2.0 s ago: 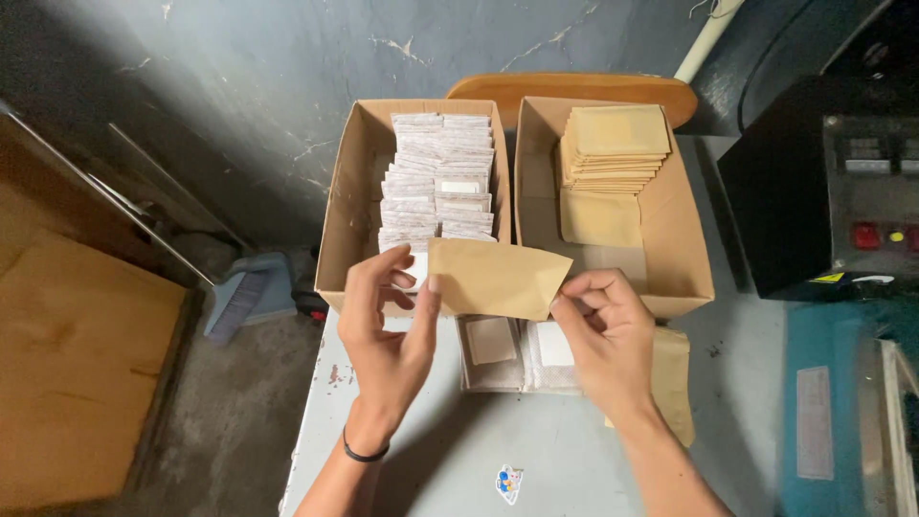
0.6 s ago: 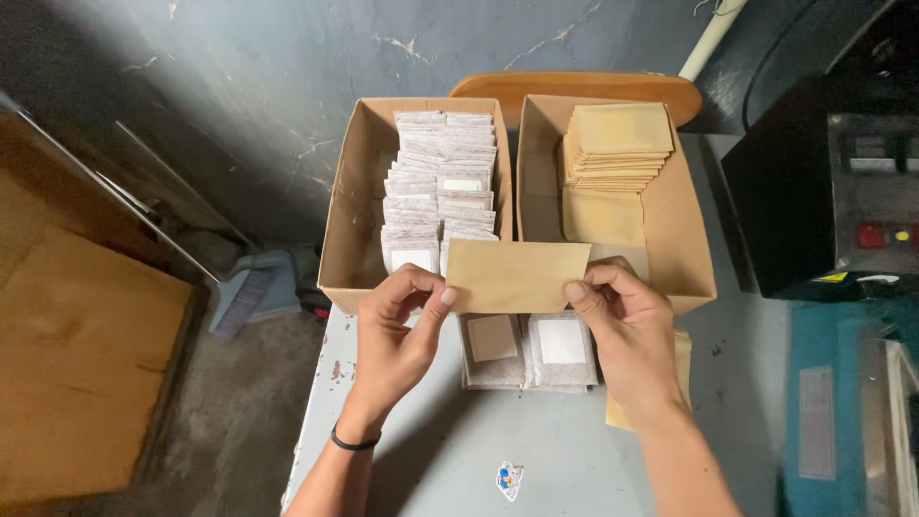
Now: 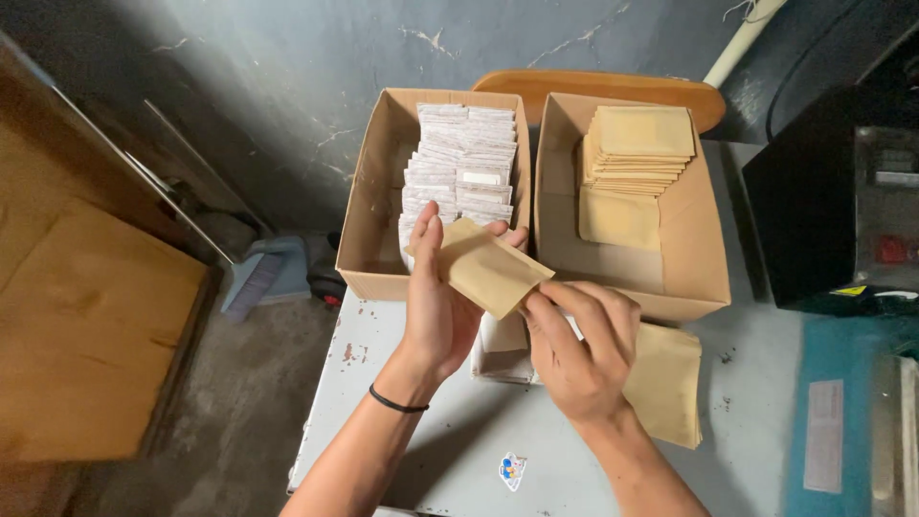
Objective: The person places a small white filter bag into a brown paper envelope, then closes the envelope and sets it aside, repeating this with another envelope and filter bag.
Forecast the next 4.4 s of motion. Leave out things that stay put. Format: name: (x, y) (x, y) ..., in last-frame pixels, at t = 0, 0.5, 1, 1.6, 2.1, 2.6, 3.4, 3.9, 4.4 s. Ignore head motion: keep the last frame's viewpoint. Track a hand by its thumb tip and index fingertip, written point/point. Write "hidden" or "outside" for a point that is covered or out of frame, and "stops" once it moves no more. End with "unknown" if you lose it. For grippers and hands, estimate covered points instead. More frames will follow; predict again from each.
brown paper envelope: (482, 267) (480, 273) (467, 266) (466, 268) (475, 276) (478, 277) (457, 276) (461, 275) (424, 259)
white filter bag: (572, 338) (572, 338) (572, 338) (572, 338) (572, 338) (594, 338) (567, 301) (568, 298) (532, 298)
left hand: (432, 217)/(437, 206) (438, 221)/(458, 220) (432, 227)/(437, 199) (451, 234)/(457, 208) (472, 245)/(490, 223) (470, 242)/(500, 226) (445, 245)/(447, 201) (437, 245)/(447, 204) (394, 229)/(400, 196)
right hand: (527, 293)/(526, 303) (498, 317)/(488, 321) (479, 326)/(479, 308) (497, 327)/(487, 315) (587, 342)/(623, 322) (549, 357)/(605, 320) (548, 293)/(565, 280) (530, 280)/(575, 250) (530, 283)/(540, 251)

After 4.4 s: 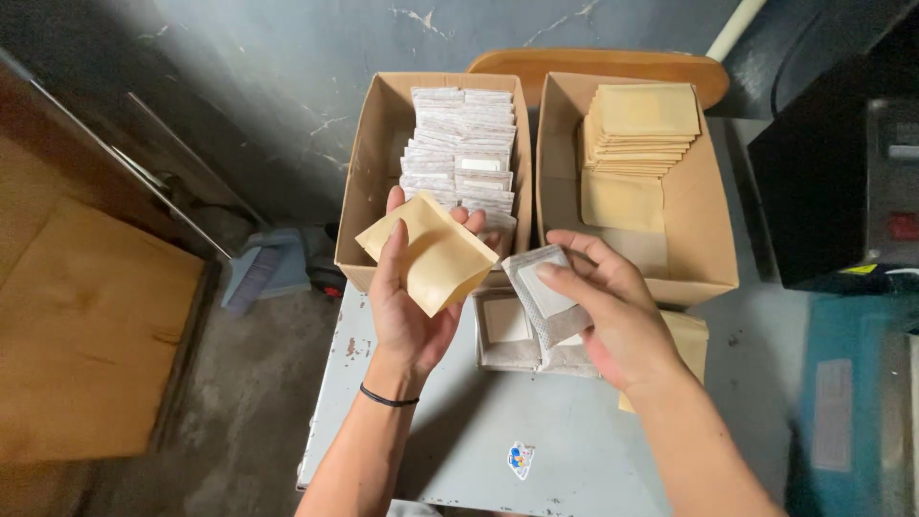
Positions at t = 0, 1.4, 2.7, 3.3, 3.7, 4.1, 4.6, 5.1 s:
brown paper envelope: (429, 253) (442, 252) (448, 256) (459, 257) (454, 257) (463, 258) (450, 255) (446, 252)
white filter bag: (549, 294) (519, 314) (524, 321) (525, 323) (520, 326) (525, 321) (516, 310) (512, 299)
left hand: (398, 223)/(402, 188) (411, 222)/(413, 194) (428, 227)/(408, 193) (434, 230)/(421, 190) (434, 228)/(420, 187) (441, 233)/(425, 187) (431, 233)/(407, 184) (428, 233)/(407, 180)
right hand: (539, 274)/(548, 240) (509, 298)/(525, 272) (521, 286)/(527, 278) (520, 289)/(550, 269) (514, 299)/(545, 285) (522, 285)/(553, 282) (519, 301)/(540, 266) (523, 303)/(525, 291)

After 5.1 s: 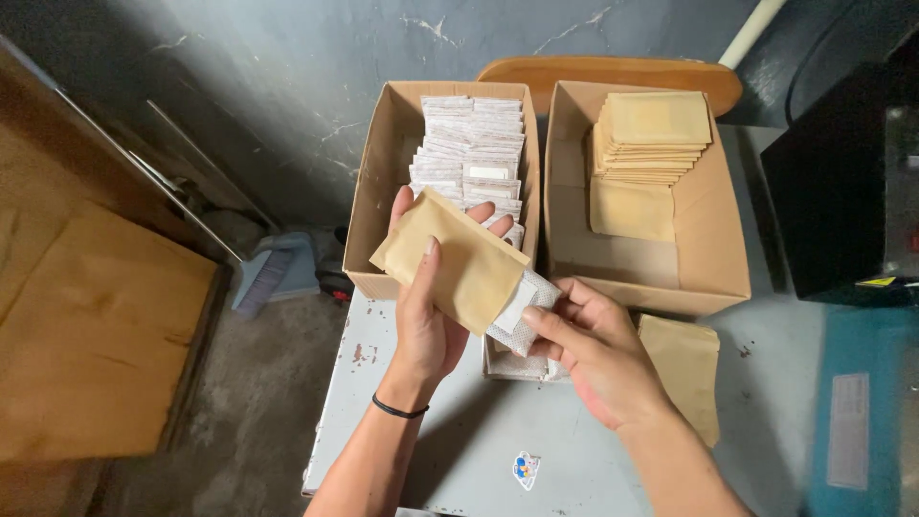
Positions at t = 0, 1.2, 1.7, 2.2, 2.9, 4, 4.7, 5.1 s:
white filter bag: (517, 309) (501, 326) (487, 328) (485, 331) (488, 330) (469, 321) (465, 320) hidden
left hand: (433, 243)/(413, 189) (430, 237)/(429, 201) (408, 239)/(421, 202) (397, 236)/(413, 203) (407, 235)/(420, 200) (403, 234)/(424, 208) (411, 233)/(432, 200) (411, 234)/(434, 202)
right hand: (528, 312)/(530, 300) (518, 307)/(490, 306) (508, 338)/(502, 327) (519, 345)/(501, 327) (525, 331)/(500, 319) (494, 329)/(479, 316) (488, 312)/(475, 306) (501, 306)/(476, 304)

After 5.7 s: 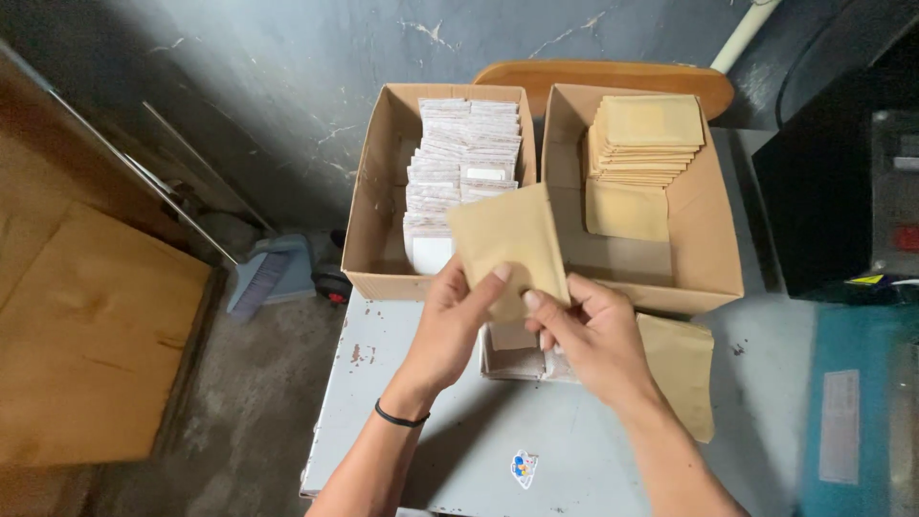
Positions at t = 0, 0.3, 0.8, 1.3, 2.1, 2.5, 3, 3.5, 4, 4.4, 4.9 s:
brown paper envelope: (510, 251) (534, 242) (535, 239) (542, 244) (540, 246) (537, 287) (538, 267) (614, 205) (624, 204) (623, 210) (634, 209)
left hand: (504, 268)/(509, 254) (536, 294)/(524, 288) (541, 292)/(526, 292) (550, 295)/(546, 303) (554, 289)/(553, 292) (528, 286)/(509, 260) (528, 264)/(512, 259) (590, 210)/(565, 197) (606, 201)/(583, 186) (603, 217)/(582, 189) (610, 220)/(595, 204)
right hand: (529, 297)/(530, 320) (553, 281)/(555, 309) (552, 282)/(552, 313) (560, 283)/(565, 307) (567, 281)/(570, 303) (578, 283)/(585, 297) (581, 282)/(592, 310) (697, 224)/(724, 217) (697, 237)/(706, 232) (683, 246)/(689, 244) (683, 250)/(684, 248)

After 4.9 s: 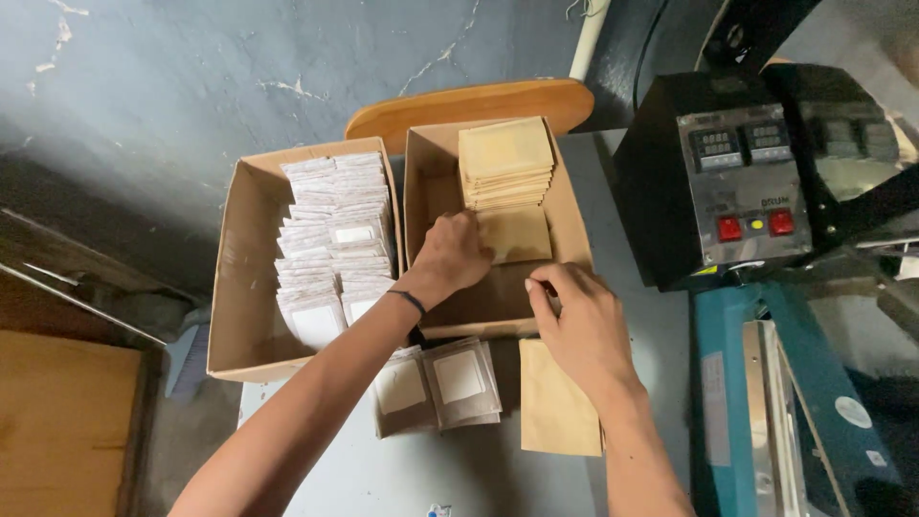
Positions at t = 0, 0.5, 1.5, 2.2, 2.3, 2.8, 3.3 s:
brown paper envelope: (559, 398) (559, 398) (555, 399) (393, 375) (378, 365) (399, 292) (365, 334)
left hand: (484, 253)/(471, 237) (460, 408)/(458, 394) (500, 482)/(509, 467) (336, 396)/(338, 400) (317, 386)/(323, 384) (355, 360)/(349, 343) (394, 394)/(374, 372)
right hand: (533, 284)/(534, 281) (504, 322)/(494, 323) (557, 454)/(556, 438) (431, 359)/(450, 378) (423, 353)/(443, 367) (434, 307)/(431, 328) (382, 370)/(363, 356)

